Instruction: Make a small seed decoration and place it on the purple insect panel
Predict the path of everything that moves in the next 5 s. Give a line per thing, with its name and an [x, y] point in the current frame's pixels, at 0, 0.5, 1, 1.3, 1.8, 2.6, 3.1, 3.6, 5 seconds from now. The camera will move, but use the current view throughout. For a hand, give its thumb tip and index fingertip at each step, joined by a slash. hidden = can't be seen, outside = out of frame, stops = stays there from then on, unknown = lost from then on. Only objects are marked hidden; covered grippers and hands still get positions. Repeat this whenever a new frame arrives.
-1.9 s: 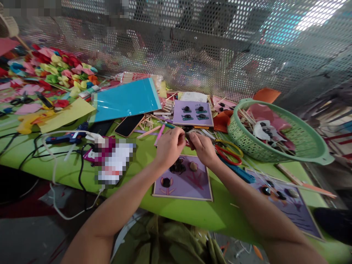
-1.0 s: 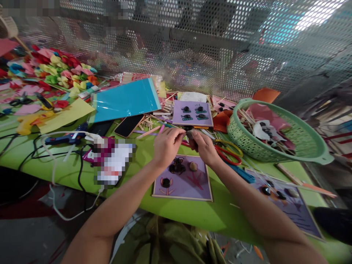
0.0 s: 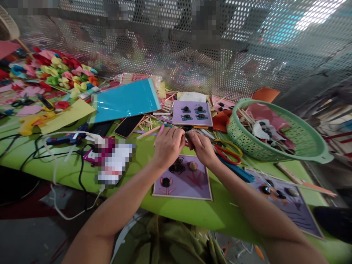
grey-green pebble-like seed: [187, 136] [188, 135] [190, 133] [192, 132] [192, 133] [196, 131] [202, 125] [197, 131] [189, 138]
left hand: [180, 134]/[182, 137] [181, 136]/[184, 139] [179, 131]/[180, 133] [177, 128]/[179, 130] [173, 131]/[174, 135] [182, 124]/[173, 136] [148, 182]/[149, 191] [125, 195]/[124, 195] [191, 138]/[187, 140]
right hand: [190, 131]/[191, 148] [191, 130]/[192, 147] [195, 127]/[193, 145] [196, 127]/[194, 145] [198, 127]/[195, 146] [202, 124]/[198, 144] [208, 120]/[200, 139] [203, 129]/[194, 141] [193, 128]/[192, 137]

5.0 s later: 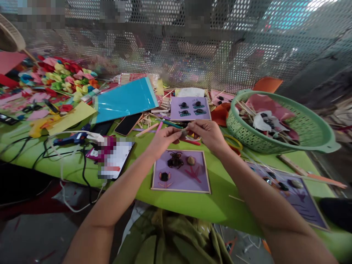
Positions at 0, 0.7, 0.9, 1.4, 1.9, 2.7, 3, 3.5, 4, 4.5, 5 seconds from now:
grey-green pebble-like seed: [184, 133] [172, 126] [172, 126] [174, 127] [174, 128] [174, 132] [174, 131] [176, 131] [178, 132] stops
thin white tape roll: hidden [189, 132] [186, 126] [183, 126] [183, 129] [182, 131] hidden hidden hidden hidden hidden
left hand: [185, 132]/[183, 135] [174, 128]/[171, 129] [174, 129]/[173, 127] [175, 130]/[174, 125] [177, 132]/[175, 127] [183, 135]/[177, 134] [179, 135]/[181, 129] [176, 135]/[179, 125] [177, 139]/[183, 127] stops
right hand: [187, 123]/[187, 131] [193, 140]/[193, 141] [189, 135]/[191, 135] [183, 133]/[186, 132] [182, 136]/[184, 136] [181, 135]/[180, 133] [184, 133]/[184, 134] [182, 135]/[184, 136] [181, 136]/[182, 138] stops

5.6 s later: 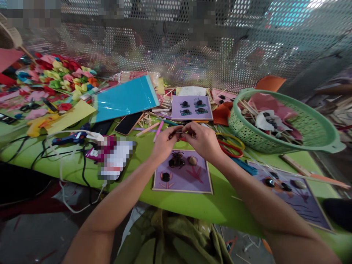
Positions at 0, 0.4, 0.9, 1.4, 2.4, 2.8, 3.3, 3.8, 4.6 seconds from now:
grey-green pebble-like seed: [179, 133] [179, 132] [181, 133] [180, 134] [161, 120] [156, 119] hidden hidden hidden
thin white tape roll: hidden [187, 132] hidden hidden [170, 115] [165, 113] stops
red-handled scissors: [227, 147] [227, 147] [227, 147] [227, 147] [222, 144] [220, 141] [222, 129] [196, 136] [185, 134]
left hand: [180, 135]/[186, 129] [181, 133]/[182, 129] [183, 133]/[181, 130] [184, 135]/[180, 131] [166, 120]/[161, 120] [162, 119]/[158, 118] [160, 120]/[155, 119] stops
right hand: [183, 135]/[183, 134] [184, 133]/[186, 131] [185, 132]/[183, 132] [184, 135]/[181, 133] [224, 141]/[219, 136] [222, 144]/[218, 133] [221, 135]/[216, 125] [192, 144]/[194, 125] [187, 141]/[186, 128]

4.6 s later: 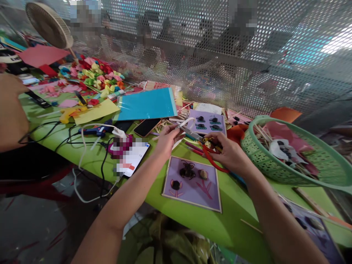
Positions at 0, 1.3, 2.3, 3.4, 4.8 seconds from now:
grey-green pebble-like seed: hidden hidden hidden [193, 138] [198, 144]
thin white tape roll: [185, 123] [180, 125] [180, 124] [205, 137] hidden
red-handled scissors: [205, 145] [205, 146] [221, 145] [220, 156] hidden
left hand: [180, 129]/[178, 128] [177, 128]/[175, 128] [178, 128]/[176, 127] [194, 138]/[193, 135] [202, 143]/[197, 142]
right hand: [203, 152]/[204, 140] [202, 155]/[205, 141] [218, 157]/[214, 143] [211, 144]/[206, 146] [200, 148]/[201, 142]

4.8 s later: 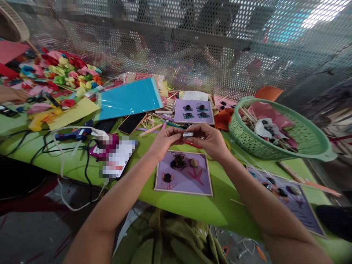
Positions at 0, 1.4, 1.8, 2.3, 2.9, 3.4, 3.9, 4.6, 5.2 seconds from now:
left hand: [187, 134]/[183, 134] [188, 137]/[184, 136] [189, 138]/[186, 139] [187, 138]/[185, 141] [185, 139]/[186, 142] [185, 139]/[185, 142] [183, 140]/[184, 143] [186, 137]/[182, 142] [187, 138]/[183, 143]

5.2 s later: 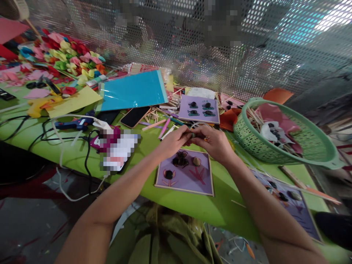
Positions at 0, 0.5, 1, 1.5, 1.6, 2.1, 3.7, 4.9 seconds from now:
grey-green pebble-like seed: [192, 134] [192, 134] [191, 134] [193, 132] [194, 132] [198, 130] [198, 175] [197, 172]
left hand: [192, 135]/[187, 140] [190, 135]/[187, 140] [188, 135]/[186, 139] [185, 131]/[184, 135] [184, 129]/[183, 133] [170, 138]/[169, 145] [127, 192]/[126, 194] unknown
right hand: [191, 139]/[189, 136] [191, 139]/[189, 135] [190, 139]/[188, 135] [192, 136]/[191, 132] [194, 135]/[192, 130] [200, 134]/[199, 128] [196, 177]/[194, 173] [202, 176]/[200, 172]

